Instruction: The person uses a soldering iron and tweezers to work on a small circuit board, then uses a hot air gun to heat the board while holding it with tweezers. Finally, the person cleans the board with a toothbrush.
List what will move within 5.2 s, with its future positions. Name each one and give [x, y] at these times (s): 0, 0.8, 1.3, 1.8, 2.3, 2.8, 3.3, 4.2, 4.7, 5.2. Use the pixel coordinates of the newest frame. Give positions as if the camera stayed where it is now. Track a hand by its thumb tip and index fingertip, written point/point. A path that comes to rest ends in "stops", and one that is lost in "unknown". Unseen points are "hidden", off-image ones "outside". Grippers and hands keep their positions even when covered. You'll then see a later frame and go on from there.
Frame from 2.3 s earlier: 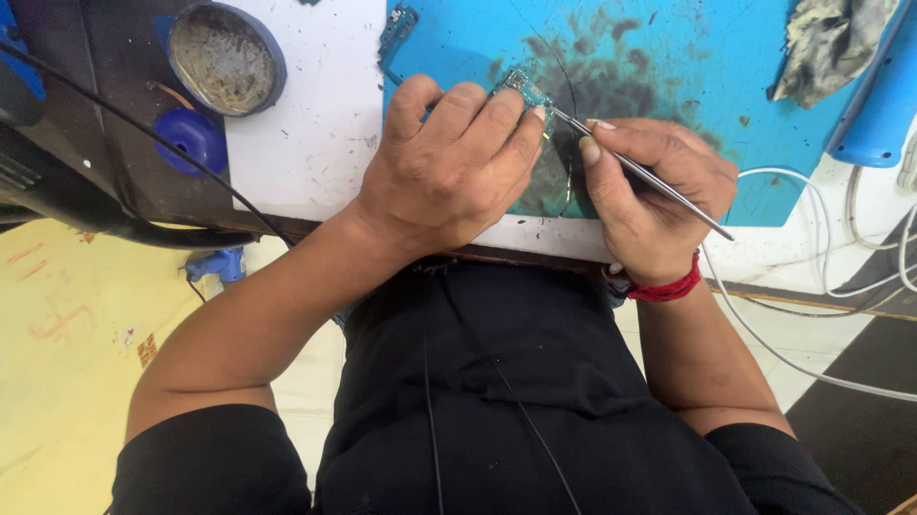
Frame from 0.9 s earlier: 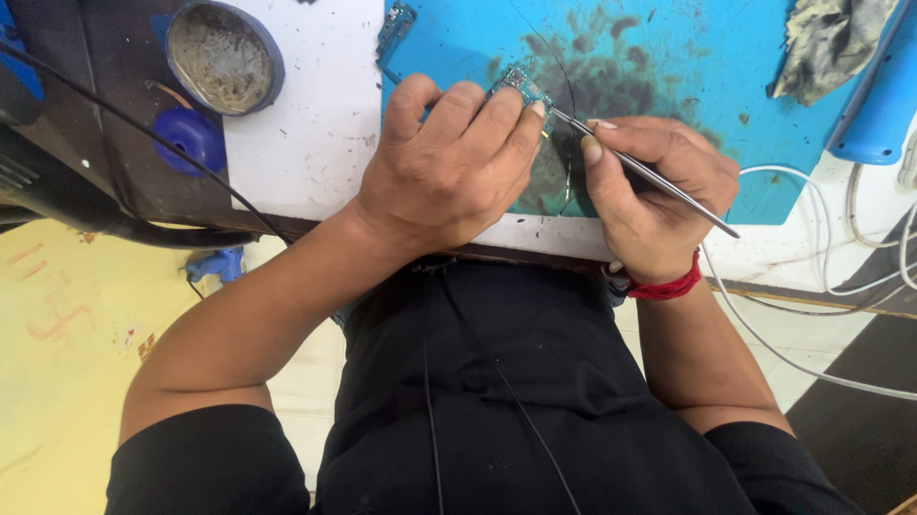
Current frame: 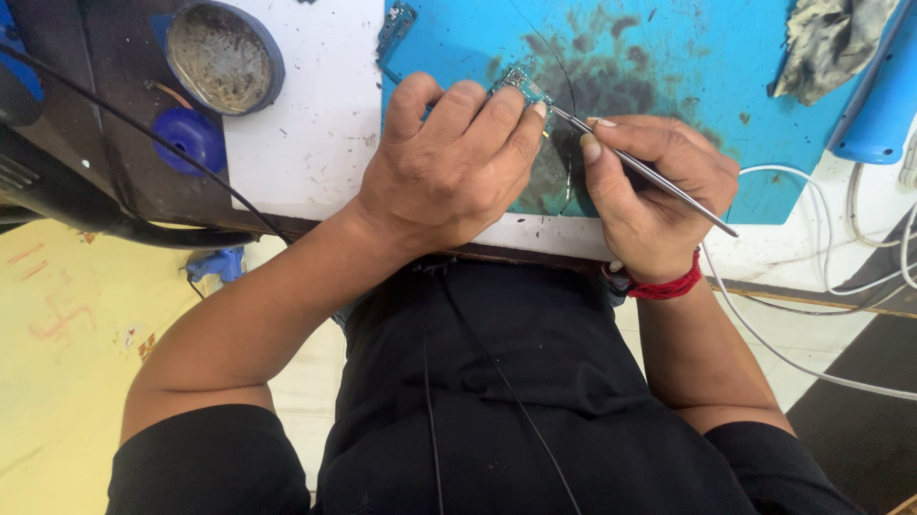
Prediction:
metal tweezers: [643, 170] [647, 168] [636, 192] [677, 172] [681, 157] [679, 159] [683, 180] [472, 311] [720, 187] [671, 151]
black and yellow hot air gun: [20, 169] [20, 169] [20, 169] [20, 169] [35, 94] outside outside [458, 277] [257, 182] hidden
left hand: [508, 138]/[521, 107] [510, 139]/[524, 107] [516, 157]/[519, 139] [321, 277]/[313, 243] [3, 128]/outside outside outside [440, 378]/[351, 251] [130, 300]/[158, 193] unknown
right hand: [593, 140]/[601, 127] [597, 135]/[607, 127] [570, 177]/[582, 158] [652, 144]/[643, 158] [654, 127]/[649, 142] [648, 125]/[645, 140] [654, 165]/[664, 129] [427, 306]/[440, 305] [730, 191]/[740, 101] [639, 129]/[651, 106]

